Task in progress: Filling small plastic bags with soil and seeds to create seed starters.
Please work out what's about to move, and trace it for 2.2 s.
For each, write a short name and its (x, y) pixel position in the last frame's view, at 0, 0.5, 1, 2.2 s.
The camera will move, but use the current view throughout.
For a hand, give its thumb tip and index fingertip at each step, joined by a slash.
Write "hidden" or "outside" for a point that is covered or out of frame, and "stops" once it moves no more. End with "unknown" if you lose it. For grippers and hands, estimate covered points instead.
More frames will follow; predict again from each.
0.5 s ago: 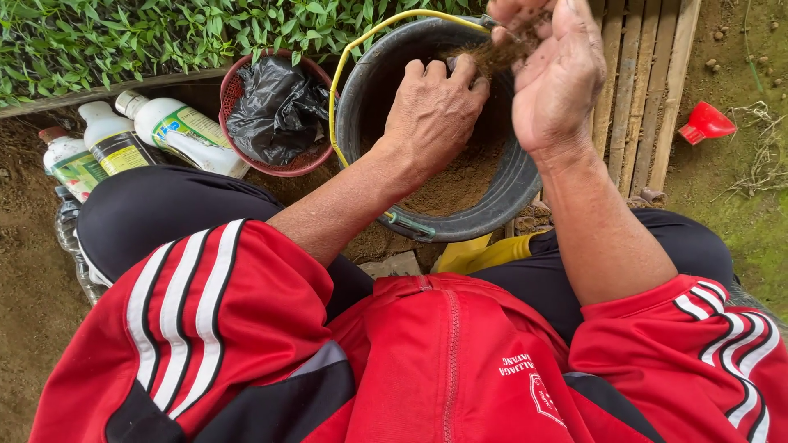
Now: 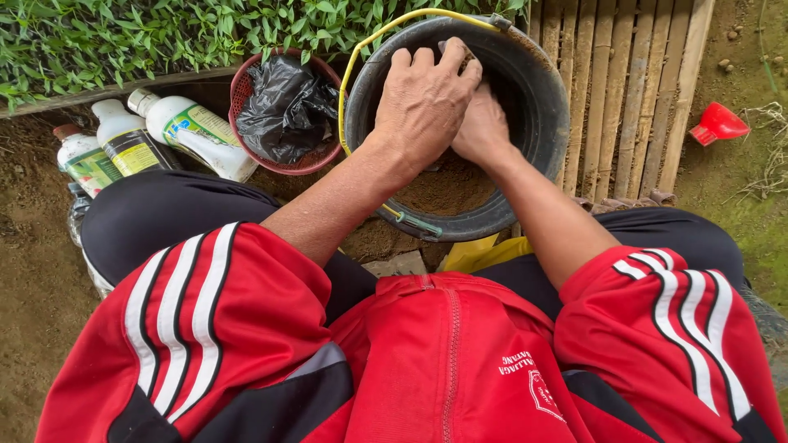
small plastic seedling bag: (456, 53) (445, 64) (445, 64) (431, 63)
left hand: (457, 79)/(466, 64) (445, 89)/(448, 85) (446, 92)/(446, 98) (429, 85)/(436, 82)
right hand: (438, 103)/(465, 73) (448, 103)/(447, 96) (509, 64)/(465, 28) (449, 109)/(438, 105)

